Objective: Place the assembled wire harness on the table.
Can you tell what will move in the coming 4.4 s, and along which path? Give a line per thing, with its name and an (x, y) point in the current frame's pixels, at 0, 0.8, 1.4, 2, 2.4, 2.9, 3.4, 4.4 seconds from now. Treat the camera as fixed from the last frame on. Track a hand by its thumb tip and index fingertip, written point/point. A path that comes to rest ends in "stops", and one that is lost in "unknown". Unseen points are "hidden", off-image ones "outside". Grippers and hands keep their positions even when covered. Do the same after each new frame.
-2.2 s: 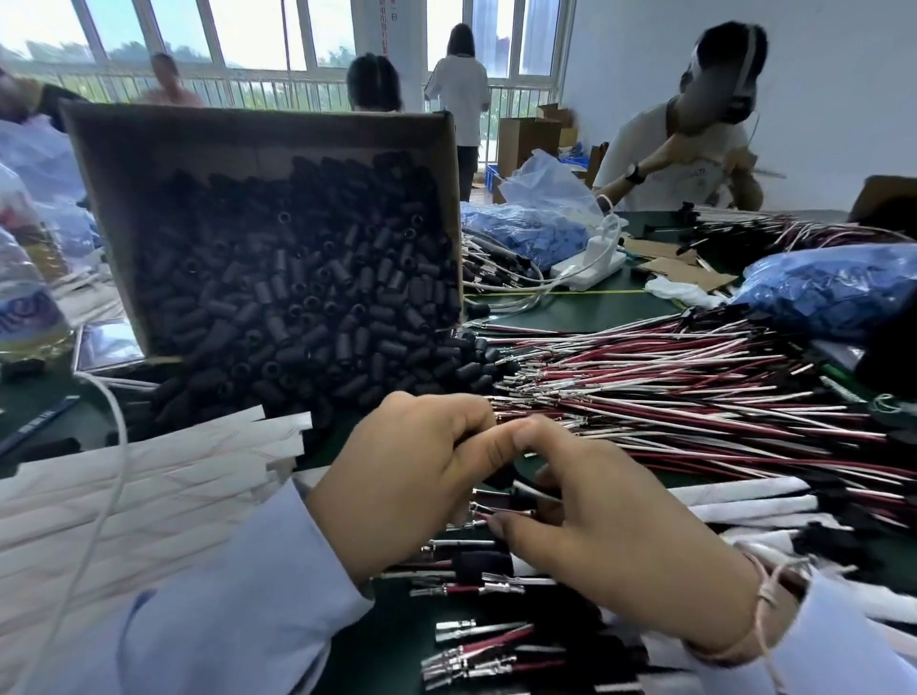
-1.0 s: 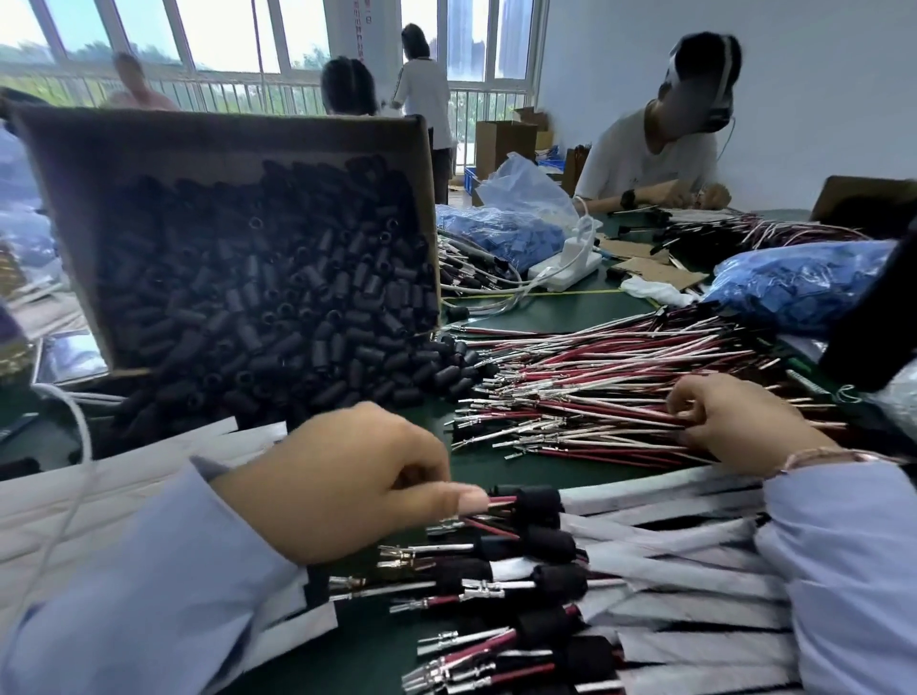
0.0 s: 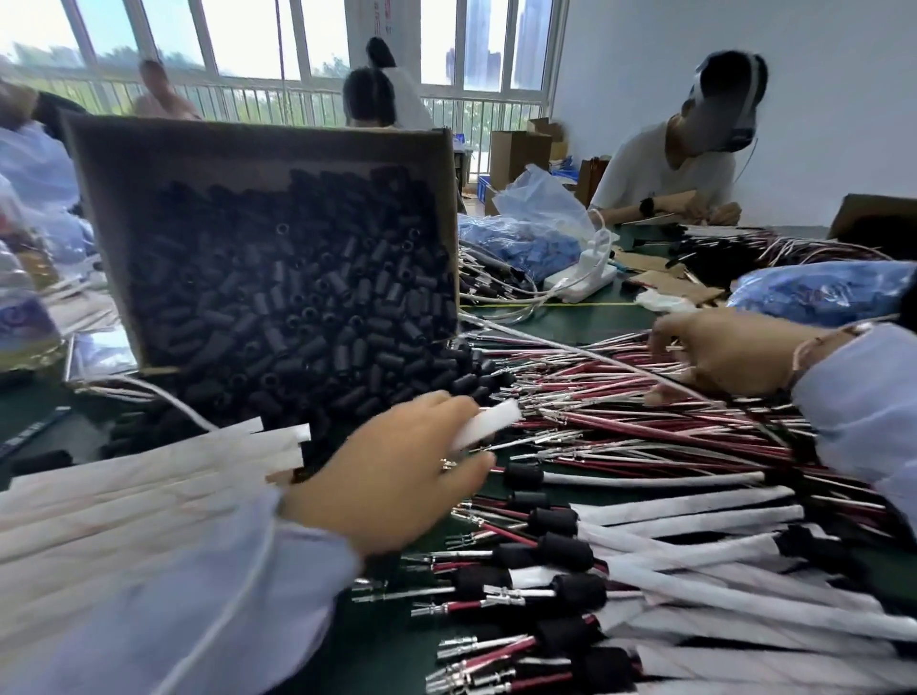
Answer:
red and white wire harness: hidden (734, 363) (767, 387) (672, 391) (697, 405) (699, 421) (686, 437) (572, 454)
white flat sleeve: hidden (411, 457) (511, 402) (422, 427) (424, 414) (425, 421) (423, 420) (421, 439)

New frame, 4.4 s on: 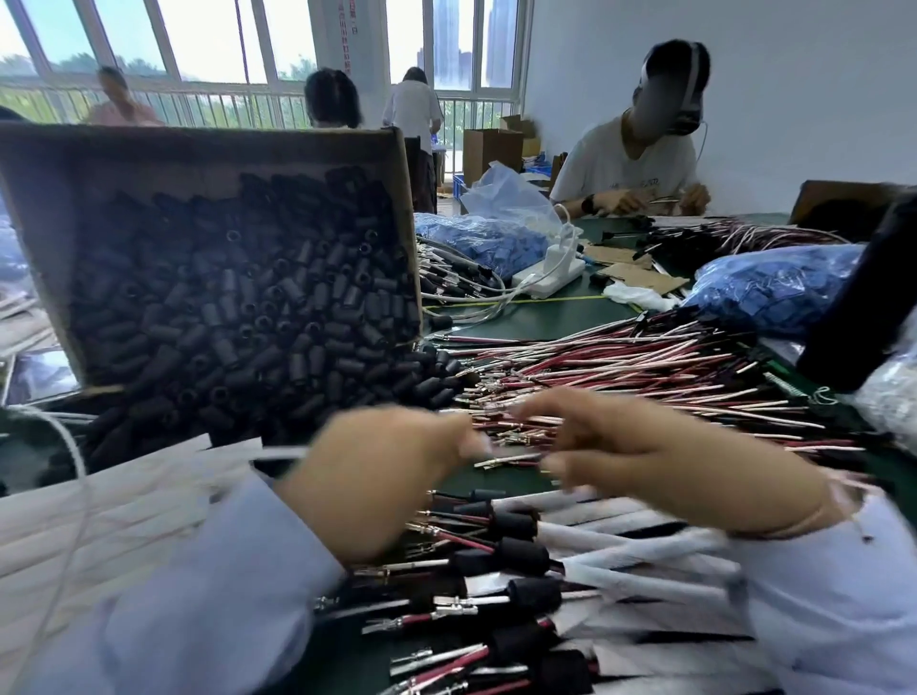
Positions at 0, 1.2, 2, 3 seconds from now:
red and white wire harness: (523, 456) (596, 524) (640, 465) (638, 461)
white flat sleeve: (365, 450) (641, 536) (697, 471) (723, 477)
left hand: (486, 430)/(452, 438) (434, 477)/(402, 526) (434, 432)/(429, 421) (413, 429)/(441, 429)
right hand: (543, 459)/(507, 429) outside (483, 435)/(474, 438) (487, 422)/(487, 444)

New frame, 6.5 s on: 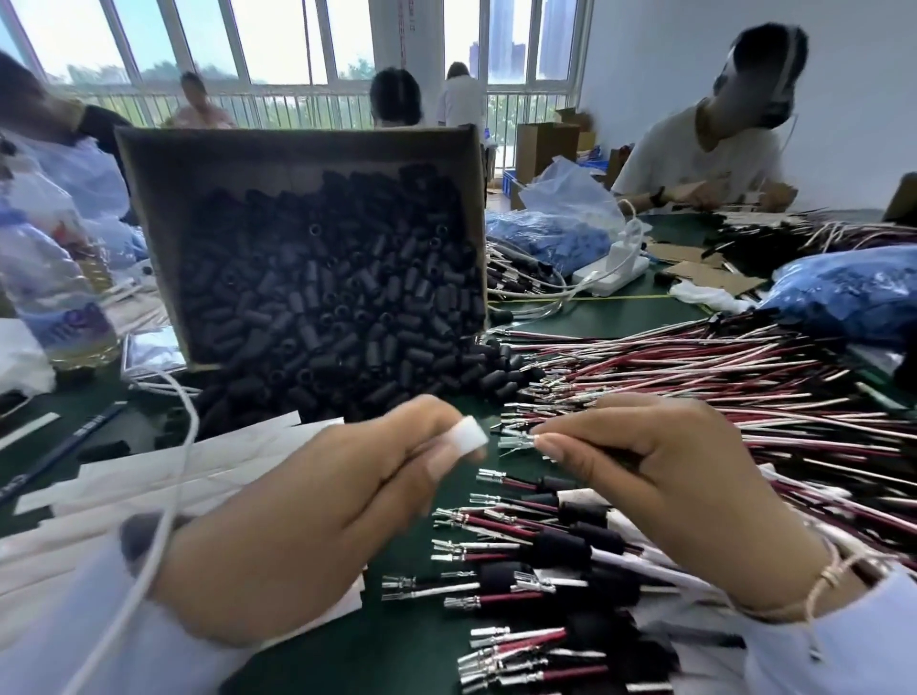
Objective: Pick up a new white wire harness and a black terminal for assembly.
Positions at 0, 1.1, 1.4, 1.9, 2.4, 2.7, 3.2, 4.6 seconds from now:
red and white wire harness: (638, 461) (671, 462) (681, 451) (677, 457) (670, 466) (672, 478) (679, 497) (685, 443)
white flat sleeve: (344, 509) (397, 399) (410, 408) (413, 408) (396, 409) (372, 433) (383, 461) (738, 463)
left hand: (472, 450)/(491, 471) (543, 418)/(539, 410) (543, 406)/(537, 402) (543, 401)/(531, 392) (540, 397)/(530, 391) (555, 448)/(520, 453) (595, 505)/(563, 511) (538, 364)/(527, 401)
right hand: (547, 441)/(525, 434) (591, 426)/(566, 429) (601, 419)/(580, 424) unknown

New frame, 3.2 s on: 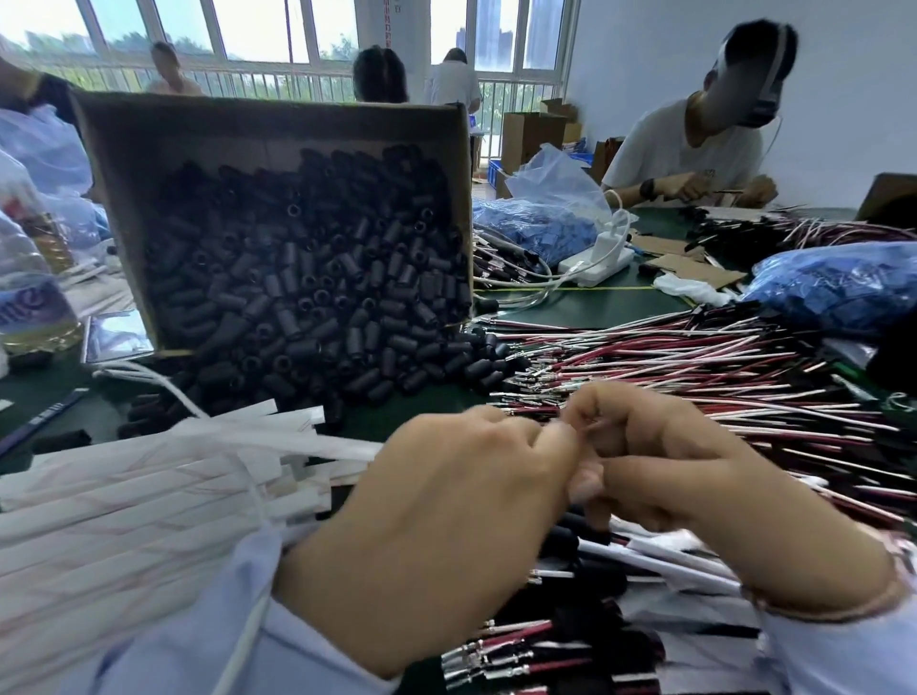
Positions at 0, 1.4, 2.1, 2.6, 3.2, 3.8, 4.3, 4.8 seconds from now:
red and white wire harness: (673, 487) (677, 432) (733, 446) (748, 467) (746, 487) (696, 521) (707, 530) (687, 522)
white flat sleeve: (365, 451) (734, 452) (815, 481) (874, 511) (872, 520) (815, 586) (827, 594) hidden
black terminal cap: hidden hidden (513, 394) (529, 406) (528, 416) (527, 408) (601, 468) (604, 496)
left hand: (586, 496)/(554, 502) (528, 351)/(516, 389) (540, 426)/(545, 397) (556, 440)/(565, 397) (564, 447)/(566, 417) (562, 421)/(530, 402) (612, 486)/(586, 424) (537, 482)/(534, 460)
right hand: (570, 484)/(554, 462) (578, 403)/(563, 420) (609, 392)/(573, 375) (607, 414)/(569, 399) (595, 436)/(554, 405) (546, 453)/(555, 422) (511, 487)/(538, 411) (583, 471)/(593, 493)

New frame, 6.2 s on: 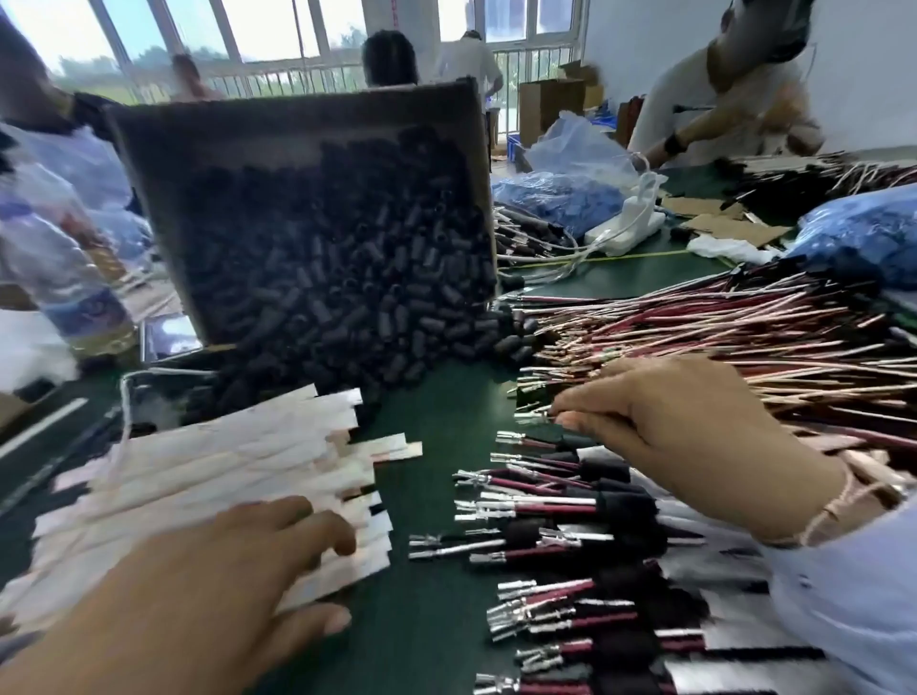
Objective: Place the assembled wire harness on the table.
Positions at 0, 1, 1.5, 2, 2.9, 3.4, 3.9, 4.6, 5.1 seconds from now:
red and white wire harness: (688, 437) (731, 397) (715, 410) (636, 450) (640, 380) (715, 352) (714, 404) (759, 424) (751, 405)
white flat sleeve: (244, 552) (414, 388) (420, 377) (377, 413) (369, 362) (677, 355) (805, 412) (896, 477) (879, 442)
black terminal cap: hidden hidden hidden hidden hidden hidden hidden (487, 341) (528, 342)
left hand: (379, 616)/(391, 538) (522, 346)/(541, 347) (526, 351)/(548, 352) (560, 414)/(511, 430) (572, 338)/(517, 368) (581, 360)/(549, 405) (569, 372)/(525, 406) (516, 363)/(496, 347) (515, 343)/(539, 330)
right hand: (562, 406)/(537, 395) (622, 378)/(592, 347) (603, 377)/(574, 347) (566, 440)/(523, 370) (632, 395)/(669, 405) (817, 337)/(767, 336) (537, 377)/(503, 360) (609, 362)/(606, 384) (597, 347)/(571, 338)

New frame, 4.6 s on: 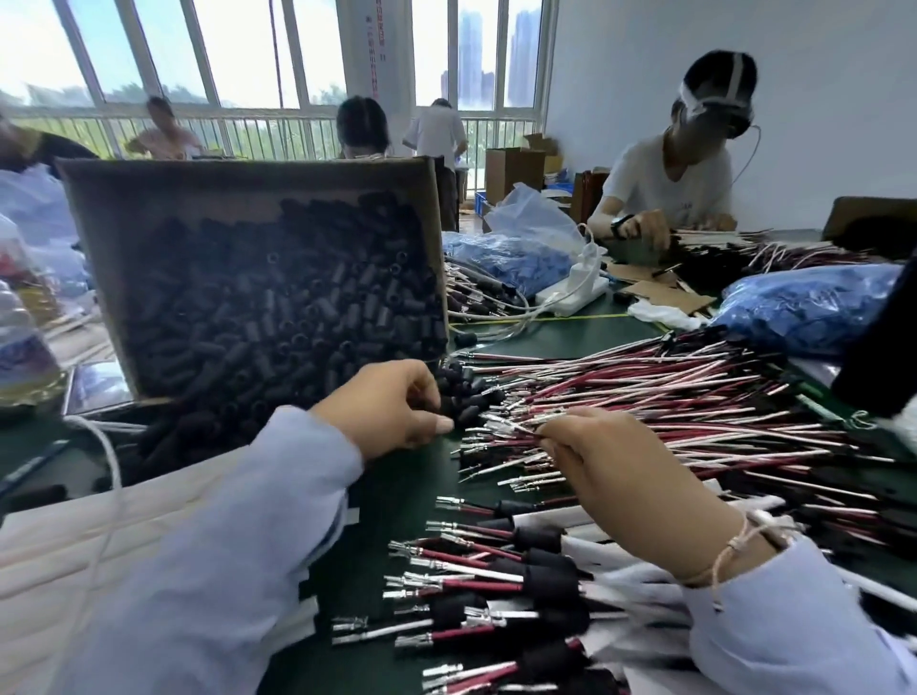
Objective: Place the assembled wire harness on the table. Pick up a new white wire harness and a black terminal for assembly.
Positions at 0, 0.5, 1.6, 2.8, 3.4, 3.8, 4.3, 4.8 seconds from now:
red and white wire harness: (673, 494) (652, 485) (669, 514) hidden hidden hidden hidden hidden
white flat sleeve: (781, 552) (743, 531) (763, 563) (623, 522) (623, 522) hidden hidden hidden
black terminal cap: (430, 404) (450, 416) (469, 434) hidden hidden hidden (459, 555) (459, 555)
red and white wire harness: hidden hidden hidden (681, 460) (683, 405) (569, 495) (584, 537) (572, 453)
white flat sleeve: hidden hidden hidden hidden hidden hidden (166, 641) (299, 411)
left hand: (457, 427)/(439, 410) (445, 416)/(467, 404) (479, 441)/(475, 417) outside/(627, 512) (596, 463)/(584, 368) (539, 455)/(493, 519) (305, 611)/(304, 588) (412, 342)/(427, 378)
right hand: (540, 431)/(540, 451) (518, 423)/(499, 411) (514, 439)/(497, 427) (743, 465)/(747, 455) (712, 416)/(705, 397) (506, 507)/(484, 473) (458, 495)/(456, 488) (496, 412)/(491, 430)

